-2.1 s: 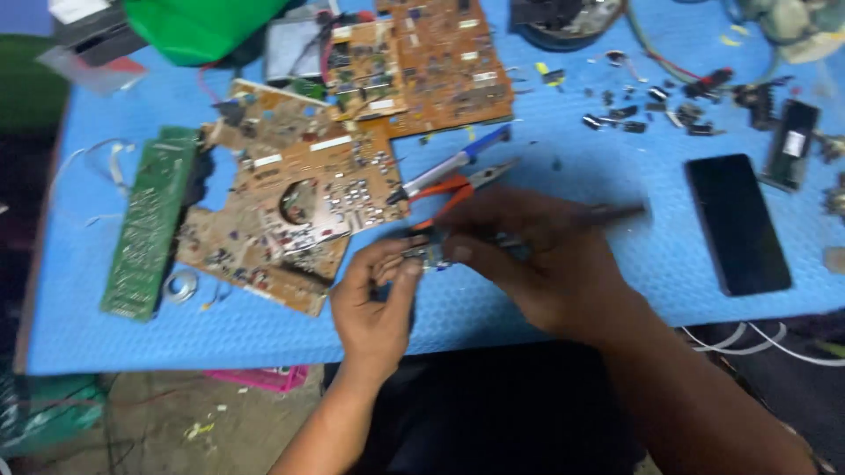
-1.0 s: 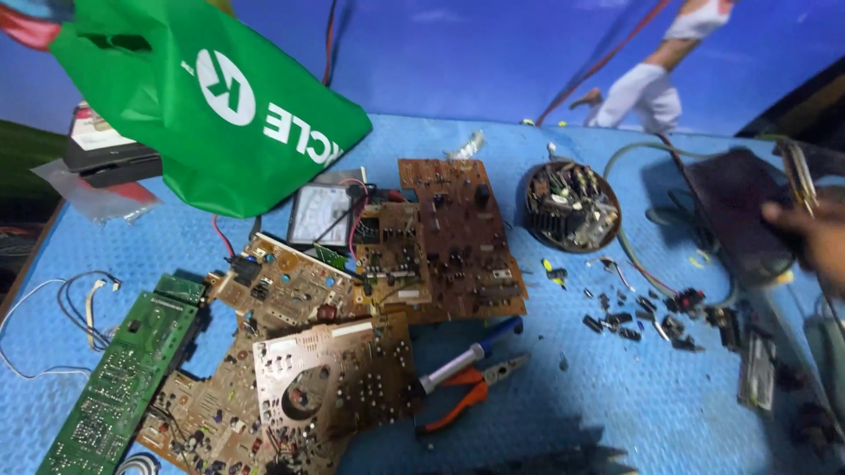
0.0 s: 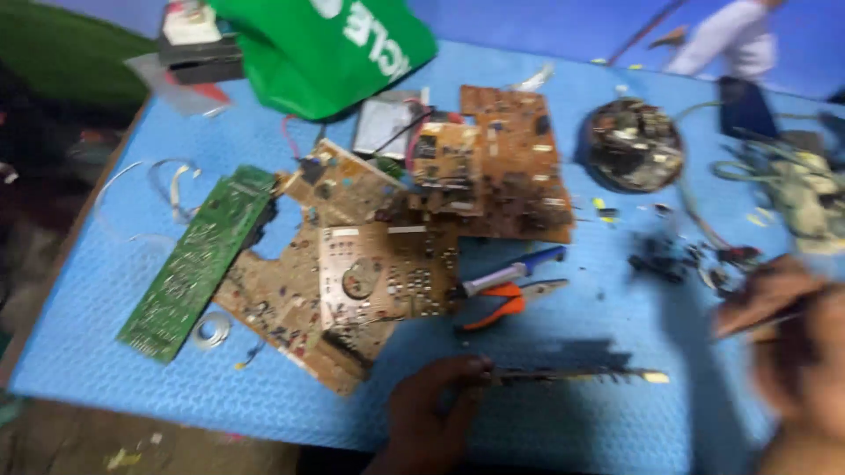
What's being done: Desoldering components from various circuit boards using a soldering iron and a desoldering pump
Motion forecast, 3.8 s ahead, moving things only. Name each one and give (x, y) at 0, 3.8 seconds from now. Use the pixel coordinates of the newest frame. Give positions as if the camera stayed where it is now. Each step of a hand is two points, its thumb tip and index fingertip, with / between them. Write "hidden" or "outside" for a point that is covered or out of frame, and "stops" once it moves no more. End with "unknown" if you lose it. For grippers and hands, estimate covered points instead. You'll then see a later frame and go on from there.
green Sony circuit board with square cutout: (570, 376) (565, 358)
left hand: (475, 388)/(480, 370) (465, 362)/(466, 345)

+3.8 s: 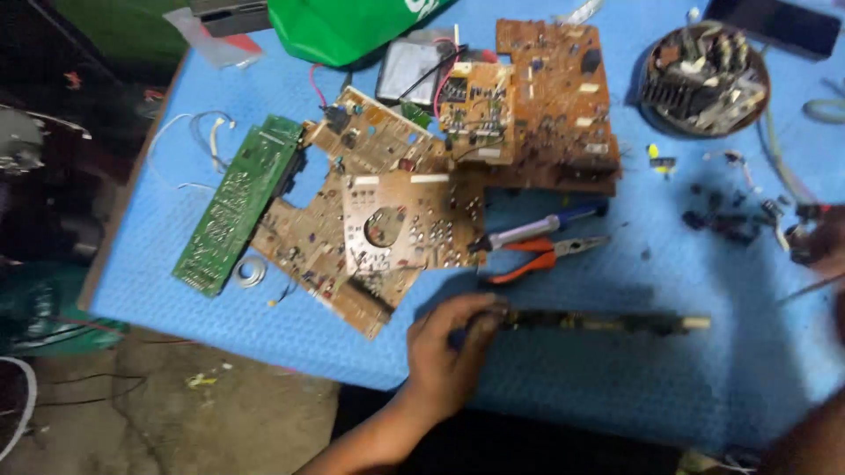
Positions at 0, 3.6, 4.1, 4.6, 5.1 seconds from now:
screwdriver with amber and black handle: hidden outside outside outside (617, 396)
green Sony circuit board with square cutout: (597, 321) hidden (570, 331) (601, 316) (582, 309)

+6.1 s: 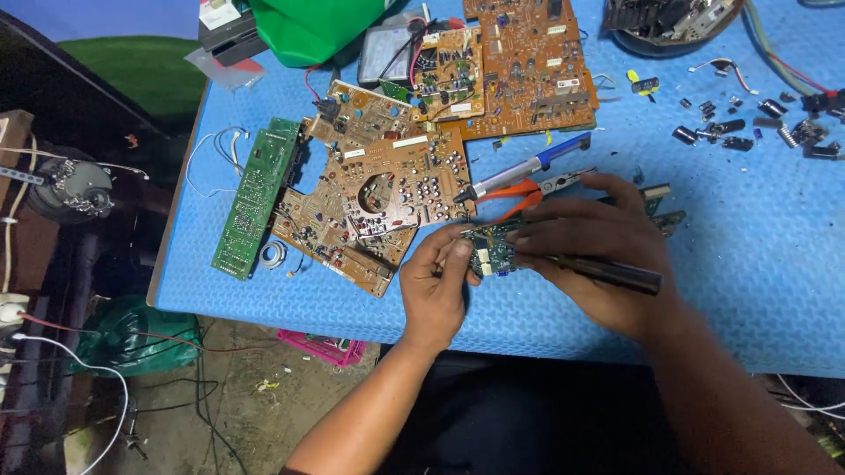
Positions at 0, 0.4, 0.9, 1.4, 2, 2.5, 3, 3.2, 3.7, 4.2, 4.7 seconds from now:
screwdriver with amber and black handle: (588, 268) (590, 227) (569, 171) (587, 225) (589, 252) (590, 211) (561, 167) (558, 158) (659, 176) (590, 271) (620, 278)
green Sony circuit board with square cutout: (548, 241) (539, 246) (542, 247) (539, 248) (533, 253) (548, 255) (559, 246) (562, 246) (566, 242) (552, 265) (559, 258)
left hand: (465, 246)/(468, 230) (466, 248)/(470, 231) (465, 248)/(468, 229) (466, 249)/(471, 231) (475, 253)/(474, 227) (477, 255)/(474, 229) (477, 252)/(474, 226) (478, 254)/(474, 226) (472, 252)/(471, 223) (476, 250)/(459, 235) (489, 208)/(477, 192)
right hand: (516, 262)/(519, 249) (520, 239)/(521, 228) (503, 205)/(502, 219) (519, 238)/(517, 227) (518, 256)/(509, 238) (519, 240)/(513, 233) (505, 218)/(497, 211) (502, 214)/(491, 209) (561, 179)/(547, 164) (591, 263)/(572, 236) (615, 263)/(594, 227)

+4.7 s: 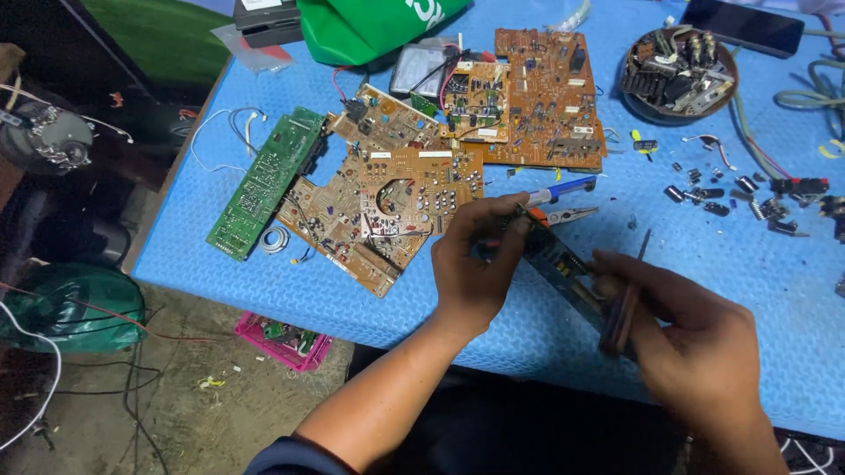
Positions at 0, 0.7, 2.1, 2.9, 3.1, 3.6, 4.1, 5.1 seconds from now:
screwdriver with amber and black handle: (626, 306) (658, 185) (627, 240) (667, 226) (697, 272) (561, 342) (603, 345) (759, 184)
green Sony circuit board with square cutout: (576, 280) (585, 294) (559, 256) (588, 280) (583, 286) (536, 273) (554, 285) (558, 290)
left hand: (519, 225)/(511, 208) (525, 230)/(514, 214) (527, 226)/(521, 216) (524, 227)/(515, 222) (518, 231)/(509, 226) (458, 228)/(461, 223) (537, 282)/(532, 279) (508, 305)/(506, 292)
right hand: (623, 292)/(607, 258) (591, 198)/(577, 197) (563, 230)/(562, 211) (586, 221)/(587, 206) (623, 244)/(609, 228) (530, 338)/(542, 294) (564, 307)/(570, 282) (757, 199)/(732, 182)

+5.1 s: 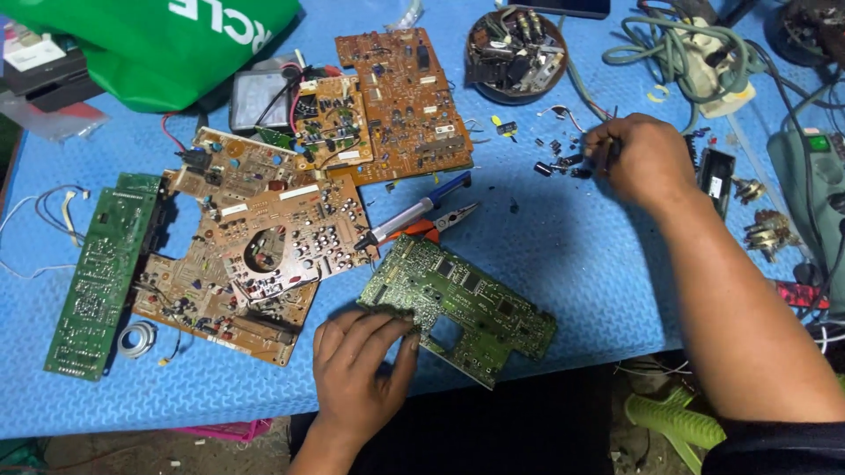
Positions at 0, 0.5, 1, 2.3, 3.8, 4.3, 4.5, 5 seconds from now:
screwdriver with amber and black handle: (610, 142) (628, 298) (544, 335) (529, 287) (567, 311) (552, 314) (547, 312) (536, 310)
green Sony circuit board with square cutout: (458, 307) (458, 314) (453, 316) (406, 280) (464, 282) (451, 299) (450, 304) (450, 315)
left hand: (416, 336)/(410, 323) (366, 341)/(369, 312) (371, 336)/(360, 278) (313, 299)/(305, 270) (370, 308)/(367, 287) (356, 309)/(364, 277) (364, 314)/(364, 272) (362, 316)/(365, 269)
right hand: (612, 156)/(589, 145) (573, 302)/(590, 275) (499, 362)/(527, 323) (480, 280)/(498, 265) (532, 262)/(538, 274) (520, 274)/(521, 268) (524, 275)/(517, 267) (509, 280)/(503, 267)

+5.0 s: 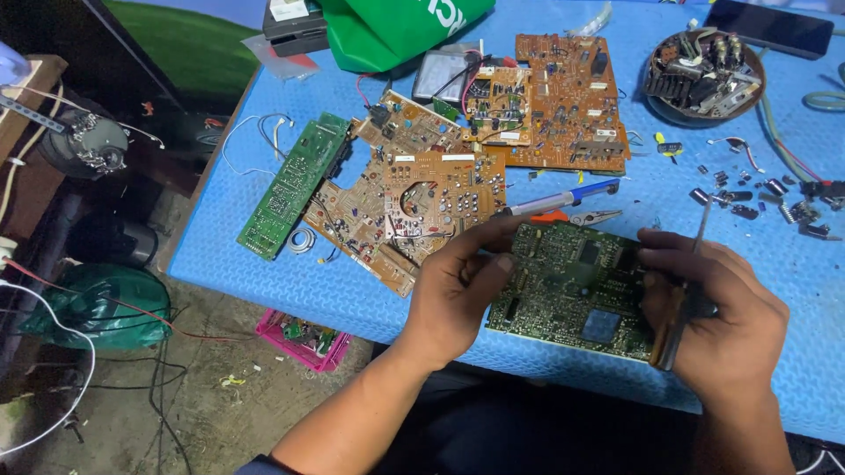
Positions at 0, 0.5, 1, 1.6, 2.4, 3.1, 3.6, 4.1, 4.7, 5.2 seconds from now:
screwdriver with amber and black handle: (679, 303) (738, 296) (729, 268) (792, 264) (689, 229) (695, 239) stops
green Sony circuit board with square cutout: (581, 288) (587, 188) (610, 174) (647, 177) (597, 246) (593, 259) (620, 253) stops
blue-handled soldering iron: hidden hidden hidden hidden hidden outside outside outside (693, 455) (666, 448)
left hand: (505, 262)/(518, 223) (452, 227)/(441, 185) (470, 223)/(459, 175) (512, 238)/(503, 201) (547, 316)/(537, 304) (545, 323)/(541, 307) (558, 306)/(551, 292) (564, 318)/(558, 303) (570, 336)/(572, 314) (559, 337)/(583, 306)
right hand: (651, 274)/(650, 259) (675, 281)/(710, 266) (663, 237)/(690, 235) (708, 222)/(744, 224) (691, 235)/(683, 211) outside unknown

